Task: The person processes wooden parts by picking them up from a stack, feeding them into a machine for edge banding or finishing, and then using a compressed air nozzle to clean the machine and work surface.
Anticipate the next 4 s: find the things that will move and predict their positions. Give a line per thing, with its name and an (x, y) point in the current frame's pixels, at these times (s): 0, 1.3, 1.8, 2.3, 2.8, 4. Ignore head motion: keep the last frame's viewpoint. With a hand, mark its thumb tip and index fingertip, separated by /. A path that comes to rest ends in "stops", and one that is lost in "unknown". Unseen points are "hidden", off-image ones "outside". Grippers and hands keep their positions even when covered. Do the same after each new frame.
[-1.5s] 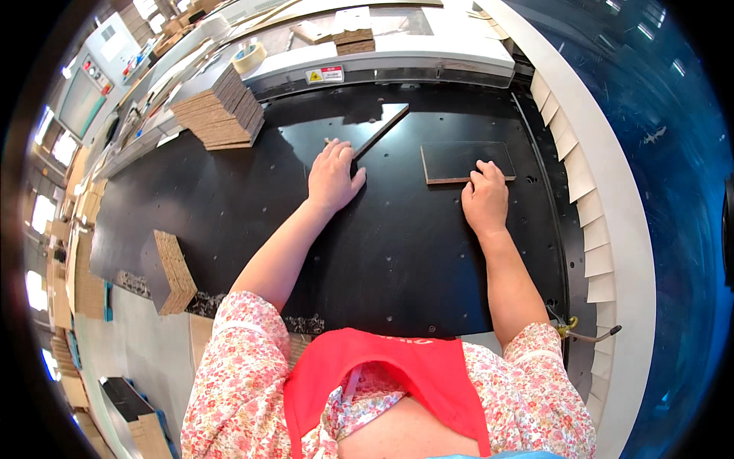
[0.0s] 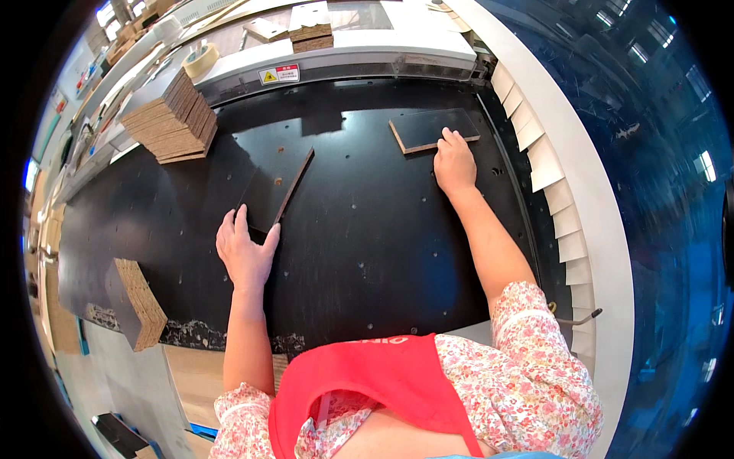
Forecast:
black laminated wooden panel: (275, 189) (267, 186) (276, 189) (276, 188) (277, 186) (497, 102)
black laminated wooden panel: (434, 130) (459, 85) (461, 87) (460, 86) (463, 87) hidden
left hand: (272, 228)/(240, 206) (261, 237)/(234, 211) (267, 232)/(239, 209) (270, 230)/(239, 208) (276, 230)/(244, 209) (320, 193)/(317, 170)
right hand: (440, 149)/(441, 143) (433, 89)/(463, 91) (435, 85)/(473, 90) (436, 84)/(471, 88) (432, 94)/(454, 98) (499, 127)/(511, 114)

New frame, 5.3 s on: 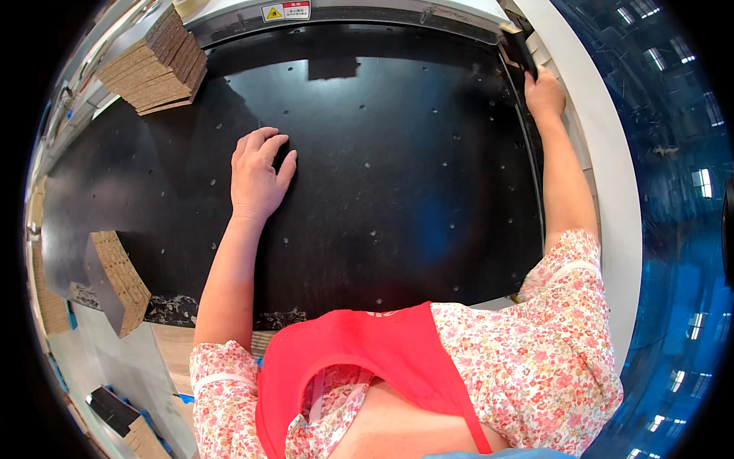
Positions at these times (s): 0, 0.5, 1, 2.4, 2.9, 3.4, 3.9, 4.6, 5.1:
black laminated wooden panel: (518, 52) (536, 67) (540, 76) (539, 97) (490, 84) (480, 78) (455, 99) (384, 156) (337, 140)
brass compressed air gun: hidden (597, 312) (597, 312) (597, 312) (597, 312) (597, 312) (597, 312) (597, 312) (551, 299)
left hand: (289, 152)/(283, 138) (290, 151)/(284, 137) (290, 152)/(285, 138) (291, 149)/(286, 136) (293, 148)/(288, 135) (292, 149)/(287, 136) (292, 149)/(286, 134) (300, 149)/(300, 140) (287, 145)/(280, 127)
right hand: (527, 73)/(533, 73) (528, 76)/(534, 80) (528, 89)/(533, 93) (524, 116)/(529, 115) (508, 108)/(517, 92) (482, 107)/(494, 105) (461, 125)/(477, 95) (412, 193)/(411, 161) (522, 281)/(548, 283)

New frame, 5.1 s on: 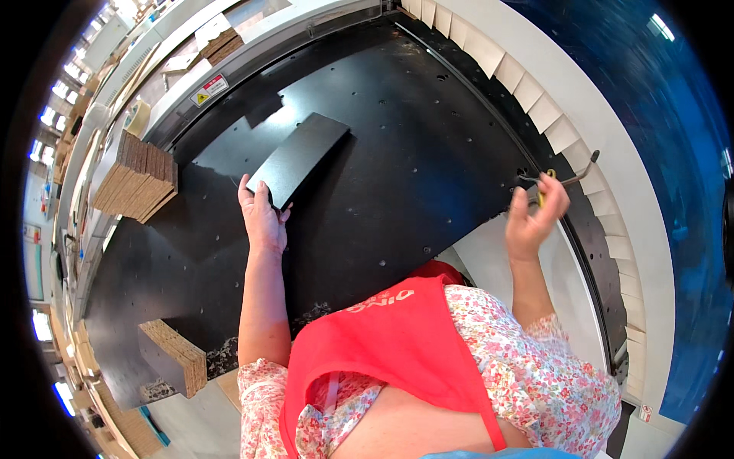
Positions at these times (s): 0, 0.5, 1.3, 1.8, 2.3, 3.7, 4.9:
black laminated wooden panel: (298, 158) (305, 152) (301, 136) (293, 148) (291, 147) (185, 237) (160, 356)
brass compressed air gun: (546, 186) (552, 166) (439, 155) (415, 226) (474, 155) (549, 196) (549, 196)
left hand: (261, 180)/(252, 171) (269, 169)/(264, 165) (296, 172)/(268, 159) (300, 180)/(303, 166) (295, 181)/(299, 163) (222, 257)/(176, 268) (179, 350)/(160, 378)
right hand: (513, 187)/(538, 174) (526, 178)/(525, 163) (439, 179)/(458, 172) (428, 230)/(439, 218) (478, 161)/(491, 160) (396, 217)/(385, 198) (373, 209)/(358, 196)

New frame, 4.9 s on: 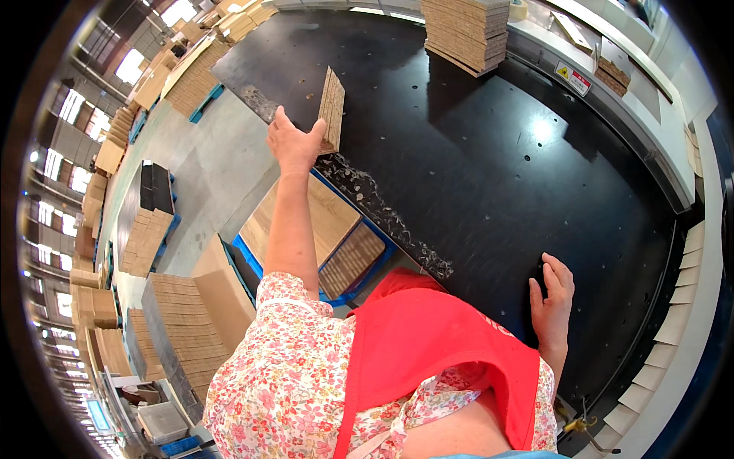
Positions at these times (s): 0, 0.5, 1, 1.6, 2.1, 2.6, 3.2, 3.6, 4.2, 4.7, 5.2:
left hand: (321, 122)/(278, 108) (321, 122)/(280, 108) (296, 129)/(258, 131) (334, 145)/(276, 141) (335, 142)/(273, 147) (336, 143)/(274, 145) (337, 147)/(272, 149) (334, 146)/(278, 148) (317, 150)/(298, 142) stops

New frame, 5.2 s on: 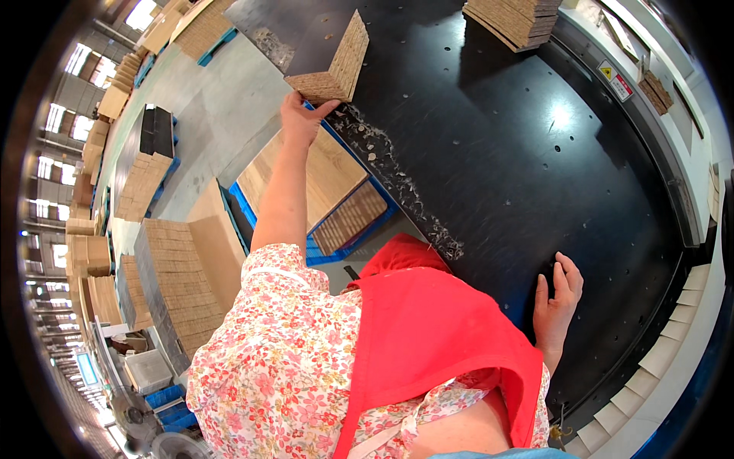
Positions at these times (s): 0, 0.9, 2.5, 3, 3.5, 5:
left hand: (335, 101)/(313, 93) (350, 95)/(305, 81) (347, 81)/(286, 77) (348, 82)/(283, 80) (348, 79)/(284, 77) (520, 8)/outside

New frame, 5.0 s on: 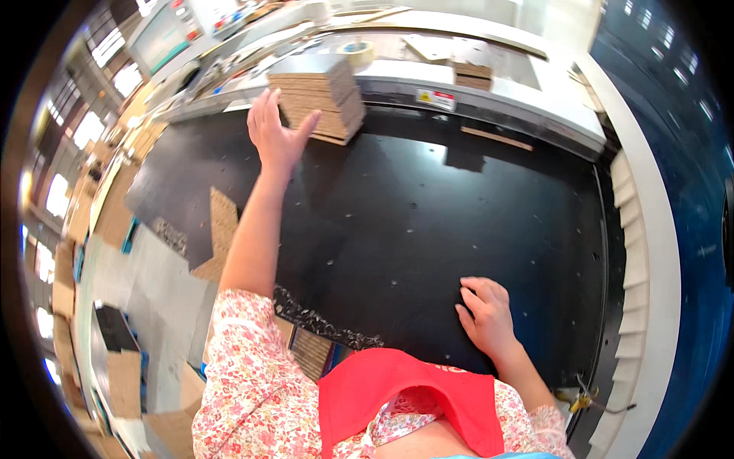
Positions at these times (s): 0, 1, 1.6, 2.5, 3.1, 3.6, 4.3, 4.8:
black laminated wooden panel: (499, 133) (481, 146) (454, 252) (454, 264) stops
black laminated wooden panel: (306, 64) (333, 87) (426, 181) (542, 189) (581, 159) (588, 161) (591, 160) (610, 167)
left hand: (314, 115)/(273, 91) (321, 105)/(313, 89) (363, 171)/(373, 171) (351, 208)/(335, 192) (341, 207)/(324, 193) (344, 209)/(328, 194) stops
right hand: (461, 307)/(463, 291) (483, 158)/(485, 160) (454, 275)/(455, 267) (547, 209)/(547, 209) (590, 171)/(591, 171) (556, 160)/(581, 173) (555, 161)/(578, 170) (507, 191)/(517, 189)

